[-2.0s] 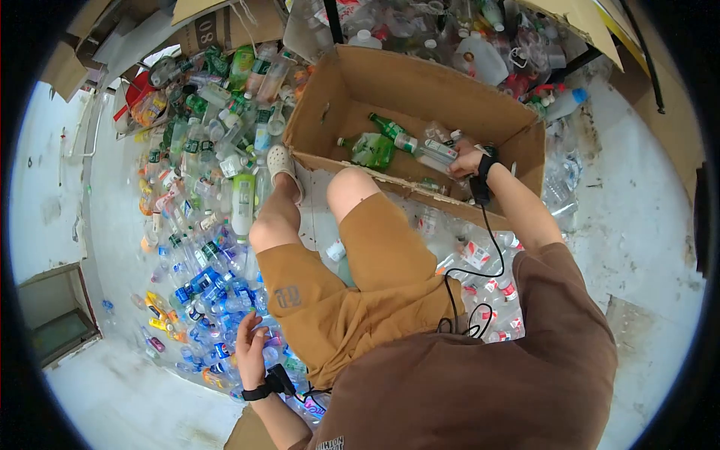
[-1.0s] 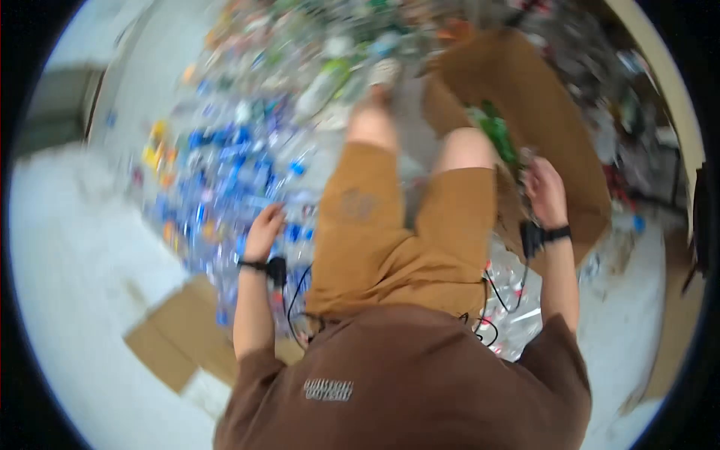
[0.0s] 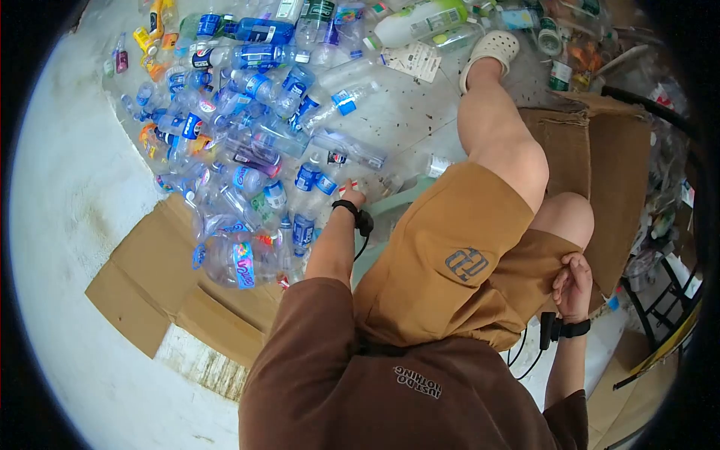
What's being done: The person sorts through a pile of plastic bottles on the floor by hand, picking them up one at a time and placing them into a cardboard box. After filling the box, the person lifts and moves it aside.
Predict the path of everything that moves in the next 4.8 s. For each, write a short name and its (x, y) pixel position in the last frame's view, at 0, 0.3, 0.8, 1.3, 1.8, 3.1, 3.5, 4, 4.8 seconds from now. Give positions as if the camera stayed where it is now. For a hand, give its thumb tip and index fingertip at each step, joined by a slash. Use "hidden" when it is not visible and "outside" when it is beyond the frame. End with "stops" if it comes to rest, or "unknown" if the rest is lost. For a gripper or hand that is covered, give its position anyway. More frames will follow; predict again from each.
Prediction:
clear bottle with purple label: (254, 159) (254, 159) (254, 159) (254, 159) (254, 159) (254, 159) (254, 159) (256, 160) (260, 208)
small clear bottle with orange and white label: (358, 186) (352, 207) (379, 117) hidden hidden hidden hidden hidden hidden
left hand: (362, 197)/(347, 179) (350, 195)/(350, 193) (383, 131)/(389, 114) (506, 114)/(510, 70) (311, 229)/(312, 223) (298, 181)/(290, 168) (295, 175)/(290, 164) (300, 173)/(290, 163) (262, 230)/(249, 228)
right hand: (578, 258)/(567, 260) (578, 257)/(567, 259) (577, 272)/(568, 270) (577, 281)/(569, 277) (576, 273)/(568, 269) (578, 266)/(568, 261) (579, 262)/(570, 261) (581, 258)/(571, 259) (578, 275)/(571, 270)

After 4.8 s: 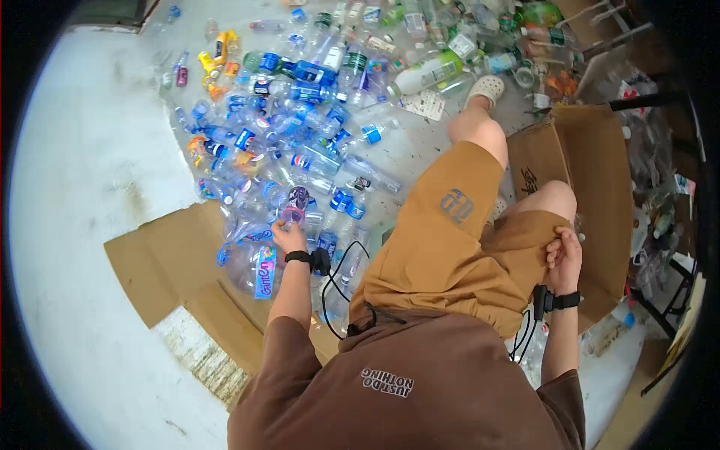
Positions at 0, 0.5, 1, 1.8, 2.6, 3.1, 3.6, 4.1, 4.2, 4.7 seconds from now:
clear bottle with red cap and white label: hidden hidden hidden hidden (406, 172) (408, 172) (413, 158) (428, 111) (460, 130) (540, 245)
clear bottle with purple label: (295, 207) (283, 186) (268, 211) (304, 222) stops
left hand: (293, 224)/(282, 221) (268, 226)/(265, 225) (270, 223)/(275, 224) (343, 202)/(338, 197) (376, 195)/(376, 188) (393, 168)/(397, 155) (392, 163)/(389, 162) (386, 140)/(392, 157) (411, 167)/(410, 167) (472, 236)/(490, 218)
right hand: (568, 232)/(560, 230) (568, 238)/(561, 235) (570, 241)/(563, 238) (569, 258)/(564, 252) (573, 250)/(568, 247) (582, 238)/(575, 243) (582, 237)/(574, 241) (578, 246)/(571, 246) (575, 250)/(569, 248) (580, 289)/(583, 236)

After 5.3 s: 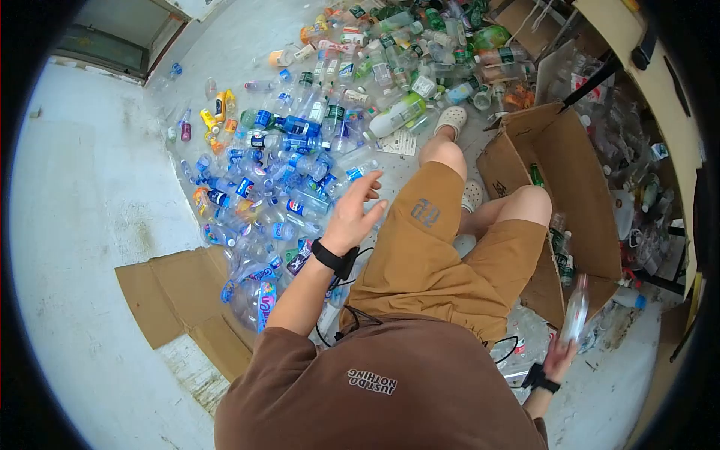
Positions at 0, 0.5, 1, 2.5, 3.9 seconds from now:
clear bottle with red cap and white label: (575, 314) (510, 373) hidden hidden hidden
left hand: (383, 206)/(380, 174) (357, 203)/(355, 187) (352, 212)/(351, 200) (398, 223)/(397, 225) (340, 153)/(342, 147)
right hand: (574, 341)/(574, 331) (509, 378)/(504, 380) (529, 326)/(526, 323) (505, 183)/(514, 189) (470, 135)/(481, 135)

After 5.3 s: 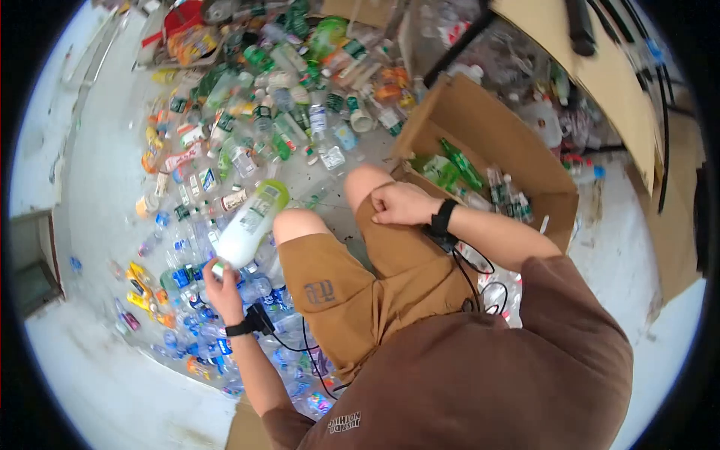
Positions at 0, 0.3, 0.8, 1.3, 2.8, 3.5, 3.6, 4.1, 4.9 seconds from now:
open cardboard box: (489, 163) (489, 163) (489, 163) (489, 163) (489, 163) (489, 163) (489, 163) (438, 139) (498, 168)
large white and green bottle: (251, 225) (317, 237) (572, 255) (503, 156) (546, 236) stops
left hand: (227, 266)/(220, 259) (245, 311)/(222, 289) (387, 270)/(349, 222) (256, 302)/(237, 281) (248, 328)/(237, 315) (248, 320)/(238, 306) (247, 320)/(236, 306) (248, 321)/(240, 306) (252, 298)/(244, 283)
right hand: (378, 220)/(386, 211) (421, 238)/(425, 186) (504, 241)/(520, 197) (494, 178)/(507, 157) (530, 243)/(510, 251) (528, 246)/(521, 239) (531, 257)/(520, 248) (502, 247)/(494, 239) (544, 273)/(539, 265)

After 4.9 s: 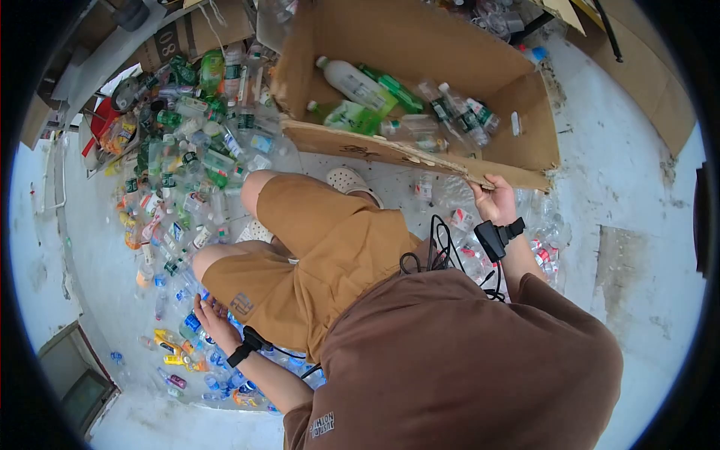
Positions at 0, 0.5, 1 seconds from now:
open cardboard box: (414, 96) (338, 97) (423, 120)
left hand: (201, 303)/(199, 295) (201, 321)/(198, 313) (199, 304)/(195, 297)
right hand: (488, 174)/(479, 167) (435, 169)/(413, 164) (476, 191)/(471, 185)

